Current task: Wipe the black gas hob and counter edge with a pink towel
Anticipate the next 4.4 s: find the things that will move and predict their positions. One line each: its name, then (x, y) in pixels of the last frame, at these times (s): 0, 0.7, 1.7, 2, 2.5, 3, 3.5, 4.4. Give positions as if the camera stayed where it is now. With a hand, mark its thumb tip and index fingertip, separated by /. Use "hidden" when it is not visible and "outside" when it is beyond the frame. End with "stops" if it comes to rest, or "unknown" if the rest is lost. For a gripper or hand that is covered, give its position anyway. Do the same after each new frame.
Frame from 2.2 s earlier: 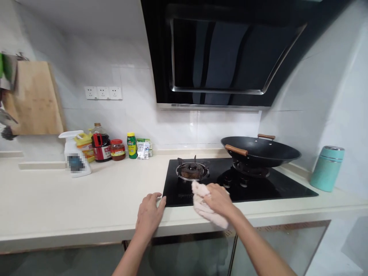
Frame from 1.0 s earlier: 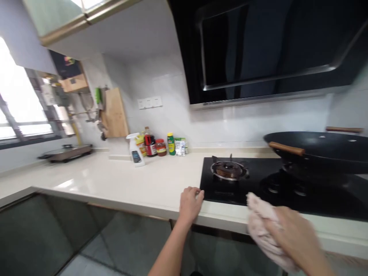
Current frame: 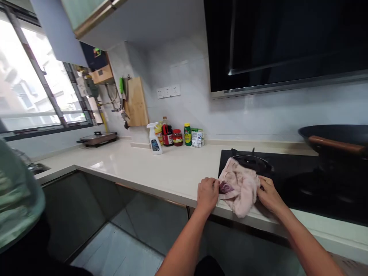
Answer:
pink towel: (239, 186) (248, 196) (216, 207) (194, 202) (244, 219) (197, 205) (208, 185) (213, 167)
left hand: (217, 182)/(219, 185) (256, 189)/(252, 181) (215, 219)/(219, 195) (195, 207)/(195, 187) (250, 229)/(247, 204) (198, 197)/(199, 184) (213, 173)/(212, 170) (222, 161)/(216, 158)
right hand: (253, 186)/(249, 182) (308, 198)/(302, 198) (313, 200)/(305, 203) (306, 201)/(303, 202) (307, 201)/(303, 201) (308, 202)/(303, 201) (308, 204)/(305, 202) (310, 204)/(305, 204)

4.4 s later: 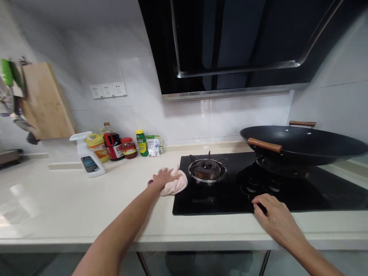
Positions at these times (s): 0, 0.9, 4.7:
pink towel: (171, 182) (141, 190) (186, 239)
left hand: (180, 174)/(175, 169) (149, 179)/(141, 180) unknown
right hand: (256, 206)/(252, 206) (254, 207)/(251, 205) outside/(179, 254)

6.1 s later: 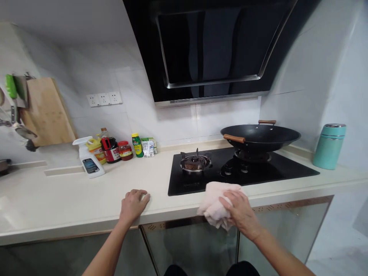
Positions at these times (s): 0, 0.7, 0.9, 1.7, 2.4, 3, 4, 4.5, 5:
pink towel: (220, 204) (177, 209) (180, 208) (227, 199) (255, 194) (284, 187) (260, 176) (207, 184) (209, 177)
left hand: (147, 195)/(146, 195) (147, 194)/(146, 195) (147, 193)/(145, 194) (149, 192)/(146, 194) (147, 191)/(145, 194) (147, 192)/(145, 194) (148, 193)/(147, 195) (169, 192)/(168, 192) (169, 194)/(168, 192)
right hand: (226, 212)/(219, 200) (179, 207)/(178, 202) (182, 211)/(179, 203) (226, 204)/(223, 193) (259, 204)/(254, 188) (295, 182)/(286, 172) (255, 172)/(256, 170) (206, 184)/(205, 180) (205, 170)/(204, 167)

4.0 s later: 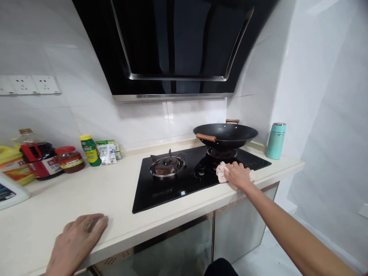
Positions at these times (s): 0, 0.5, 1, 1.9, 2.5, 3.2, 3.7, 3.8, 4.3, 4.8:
pink towel: (230, 173) (181, 192) (183, 182) (148, 207) (207, 193) (211, 174) (209, 177) (210, 178) (196, 193) (178, 193)
left hand: (102, 219)/(102, 220) (134, 210)/(133, 210) (133, 213)/(132, 210) (124, 207)/(122, 201) (129, 210)/(129, 208) (130, 211)/(129, 210) (130, 212)/(128, 209) (130, 212)/(129, 209) (130, 212)/(129, 211) (130, 208)/(130, 208)
right hand: (226, 170)/(226, 168) (179, 192)/(178, 187) (178, 175)/(177, 171) (135, 209)/(133, 199) (206, 185)/(202, 180) (204, 164)/(204, 164) (203, 174)/(206, 168) (204, 176)/(208, 169) (191, 191)/(185, 185) (167, 192)/(168, 179)

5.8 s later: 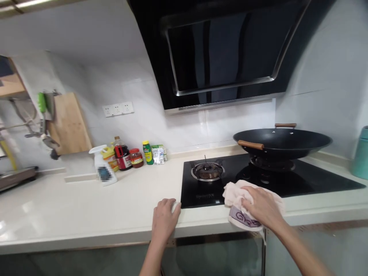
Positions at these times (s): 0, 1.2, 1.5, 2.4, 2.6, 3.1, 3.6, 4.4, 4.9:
pink towel: (247, 205) (204, 216) (202, 199) (202, 203) (186, 206) (221, 204) (207, 203) (239, 214) (213, 221)
right hand: (242, 198)/(239, 190) (206, 231)/(194, 212) (207, 197)/(207, 186) (195, 204)/(196, 195) (176, 208)/(175, 201) (225, 202)/(223, 199) (202, 201)/(203, 199) (243, 217)/(243, 212) (214, 234)/(211, 219)

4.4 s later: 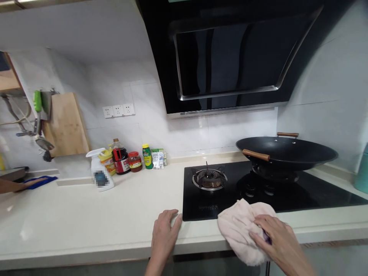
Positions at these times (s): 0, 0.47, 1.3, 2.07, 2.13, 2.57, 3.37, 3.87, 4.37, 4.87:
pink towel: (246, 229) (219, 236) (274, 237) (210, 241) (210, 240) (264, 234) (213, 241) (210, 239) (223, 240) (200, 247)
left hand: (179, 216)/(179, 213) (180, 216)/(179, 213) (180, 217)/(180, 216) (180, 216)/(179, 216) (180, 217)/(179, 216) (180, 217)/(180, 217) (181, 217)/(180, 216) outside/(212, 233) (240, 262)/(232, 228) (205, 262)/(203, 237)
right hand: (251, 234)/(250, 227) (220, 250)/(216, 234) (290, 252)/(270, 228) (201, 255)/(197, 232) (203, 255)/(198, 233) (279, 249)/(260, 232) (207, 264)/(199, 231) (217, 256)/(201, 234) (234, 210)/(230, 210) (236, 213)/(231, 213)

